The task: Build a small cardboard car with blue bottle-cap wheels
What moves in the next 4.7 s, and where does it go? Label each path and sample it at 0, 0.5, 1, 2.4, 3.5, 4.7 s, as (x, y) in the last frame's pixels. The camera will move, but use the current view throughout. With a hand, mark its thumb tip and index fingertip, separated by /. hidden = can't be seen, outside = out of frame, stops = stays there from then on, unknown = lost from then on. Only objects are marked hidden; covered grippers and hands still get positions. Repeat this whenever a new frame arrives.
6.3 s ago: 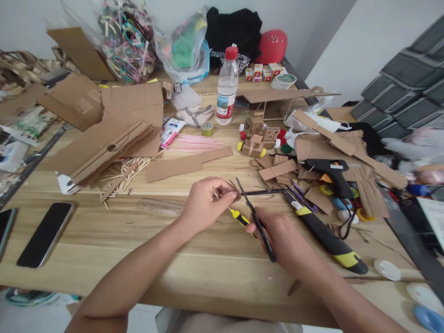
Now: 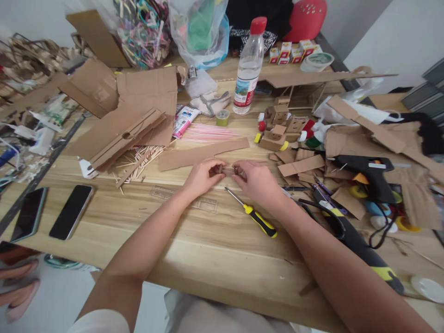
left hand: (221, 175)/(227, 168) (222, 176)/(227, 168) (221, 176)/(228, 169) (138, 170)/(144, 170) (214, 173)/(218, 170) (216, 175)/(217, 177)
right hand: (234, 176)/(228, 173) (240, 175)/(233, 175) (240, 174)/(234, 177) (242, 171)/(252, 182) (241, 172)/(235, 175) (249, 171)/(243, 172)

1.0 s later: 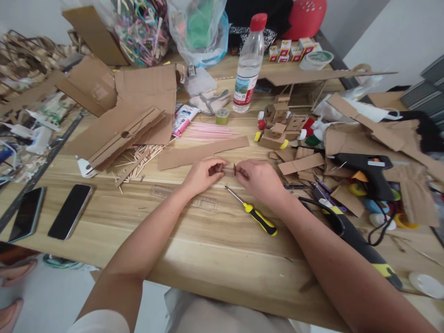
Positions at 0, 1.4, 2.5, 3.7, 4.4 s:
black-handled scissors: (312, 206) (312, 206) (312, 206) (312, 206) (298, 206)
left hand: (221, 174)/(228, 167) (137, 169)/(143, 169) (214, 171)/(218, 168) (215, 173)/(217, 175) (220, 173)/(213, 176)
right hand: (239, 173)/(233, 176) (241, 169)/(252, 180) (241, 171)/(235, 174) (249, 169)/(242, 170) (302, 211)/(304, 210)

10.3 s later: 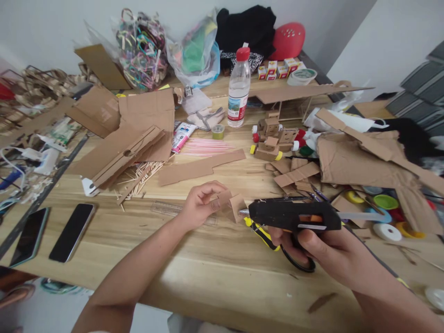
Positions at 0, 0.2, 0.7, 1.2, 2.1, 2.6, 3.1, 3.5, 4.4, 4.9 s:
small folded cardboard piece: (232, 204) (231, 204) (229, 199) (228, 198) (227, 197) (226, 197) (224, 193) (241, 205) (242, 201) (236, 189)
black hot glue gun: (295, 216) (295, 215) (292, 218) (289, 226) (288, 236) (290, 234) (307, 220) (315, 197) (324, 206) (275, 231)
left hand: (228, 204)/(227, 203) (227, 203)/(225, 202) (226, 202)/(223, 198) (225, 198)/(223, 198) (226, 199)/(223, 196) (226, 199)/(224, 195) (226, 196)/(223, 193) (237, 200)/(236, 207) (249, 210)/(241, 194) (232, 198)/(231, 186)
right hand: (302, 234)/(283, 244) (300, 231)/(278, 242) (295, 233)/(272, 239) (279, 243)/(271, 238) (271, 240)/(265, 232) (272, 236)/(266, 229) (286, 227)/(275, 226) (265, 209)/(265, 199) (269, 207)/(270, 200) (263, 235)/(256, 223)

